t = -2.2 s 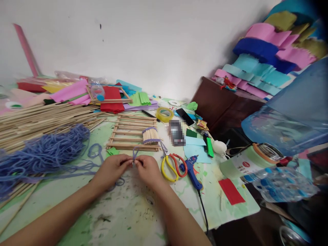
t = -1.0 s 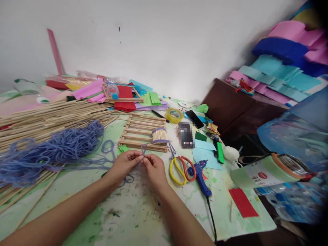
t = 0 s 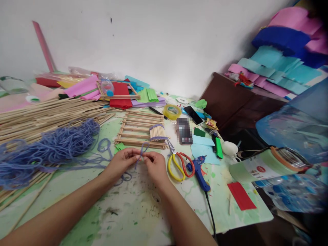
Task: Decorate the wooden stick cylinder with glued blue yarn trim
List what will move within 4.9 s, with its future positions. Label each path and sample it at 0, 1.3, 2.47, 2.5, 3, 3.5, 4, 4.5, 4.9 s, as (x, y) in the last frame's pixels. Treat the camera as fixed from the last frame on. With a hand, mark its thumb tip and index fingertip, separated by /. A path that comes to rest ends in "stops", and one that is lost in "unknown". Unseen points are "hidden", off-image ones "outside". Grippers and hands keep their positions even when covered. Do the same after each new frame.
left hand: (143, 157)/(143, 154) (140, 158)/(144, 157) (142, 164)/(143, 163) (142, 164)/(144, 162) (143, 155)/(146, 153) (143, 158)/(146, 158) (141, 157)/(141, 158) (142, 154)/(140, 155) (141, 154)/(139, 152)
right hand: (145, 158)/(139, 156) (145, 157)/(144, 162) (146, 155)/(147, 157) (146, 155)/(147, 157) (144, 156)/(144, 160) (144, 157)/(143, 161) (145, 156)/(144, 160) (139, 160)/(138, 163) (139, 161)/(137, 161)

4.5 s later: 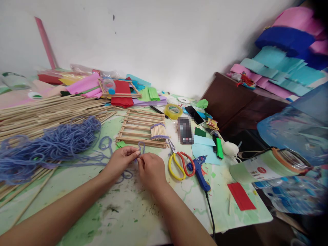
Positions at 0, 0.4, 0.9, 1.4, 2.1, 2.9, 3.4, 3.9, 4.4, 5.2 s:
short blue yarn strand: (140, 150) (141, 149) (143, 151) (142, 152) (146, 151) (149, 150) (144, 151) (142, 153) (141, 151) (143, 150)
left hand: (143, 152)/(141, 153) (143, 152)/(140, 151) (144, 155)/(143, 151) (143, 156)/(143, 151) (141, 156)/(143, 155) (142, 162)/(144, 164) (145, 156)/(147, 156) (143, 156)/(143, 159) (141, 154)/(141, 157) (143, 153)/(142, 155)
right hand: (140, 159)/(139, 162) (140, 159)/(138, 159) (145, 154)/(144, 157) (145, 154)/(144, 153) (147, 155)/(144, 157) (149, 153)/(148, 155) (145, 155)/(143, 157) (145, 154)/(141, 156) (142, 156)/(140, 159) (142, 158)/(140, 159)

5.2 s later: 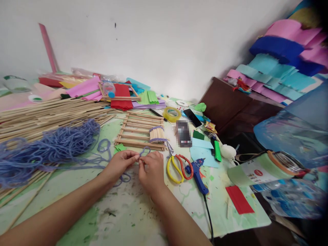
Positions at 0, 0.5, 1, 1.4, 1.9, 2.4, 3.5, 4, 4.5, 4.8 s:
left hand: (141, 156)/(140, 158) (143, 157)/(142, 158) (143, 158)/(141, 161) (142, 157)/(141, 160) (142, 159)/(141, 161) (140, 158)/(141, 160) (139, 164)/(142, 163) (142, 157)/(143, 153) (140, 158)/(143, 158) (138, 158)/(139, 159)
right hand: (141, 161)/(138, 162) (144, 159)/(142, 161) (148, 156)/(148, 163) (149, 153)/(153, 162) (143, 158)/(140, 158) (143, 159)/(140, 161) (144, 156)/(143, 160) (145, 155)/(143, 160) (144, 157)/(141, 162) (142, 158)/(140, 161)

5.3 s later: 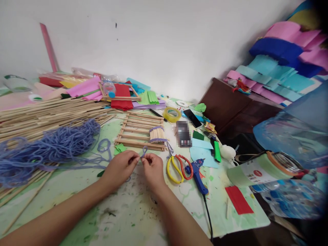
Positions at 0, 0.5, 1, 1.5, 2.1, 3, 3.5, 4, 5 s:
short blue yarn strand: (143, 153) (143, 153) (139, 152) (140, 151) (144, 155) (144, 144) (149, 130) (150, 133) hidden
left hand: (139, 158)/(139, 160) (139, 158)/(141, 160) (140, 153)/(138, 157) (141, 154)/(141, 156) (143, 157)/(140, 163) (132, 143)/(129, 146) (146, 131)/(145, 128) (147, 132)/(148, 128) (144, 127)/(146, 124)
right hand: (143, 159)/(140, 160) (143, 159)/(138, 160) (139, 161)/(138, 164) (139, 161)/(140, 161) (147, 155)/(147, 149) (160, 144)/(159, 148) (168, 128)/(171, 131) unknown

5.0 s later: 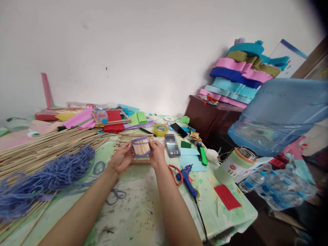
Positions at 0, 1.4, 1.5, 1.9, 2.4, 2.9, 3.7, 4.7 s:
wooden stick cylinder with blue yarn trim: (141, 147) (151, 151) (149, 151) (146, 151) (143, 148) (141, 151) (135, 152) (145, 160)
left hand: (134, 144)/(136, 141) (141, 153)/(142, 151) (141, 153)/(142, 151) (140, 151)/(142, 149) (137, 147)/(138, 144) (135, 150)/(138, 145) (129, 147)/(128, 145) (139, 159)/(140, 160)

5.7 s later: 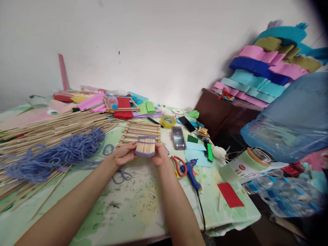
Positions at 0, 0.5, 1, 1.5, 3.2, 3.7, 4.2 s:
wooden stick cylinder with blue yarn trim: (146, 146) (145, 144) (145, 144) (145, 145) (126, 146) (119, 147) (139, 148)
left hand: (140, 145)/(143, 141) (138, 144)/(142, 140) (139, 142)/(141, 138) (139, 142)/(141, 139) (134, 135)/(139, 134) unknown

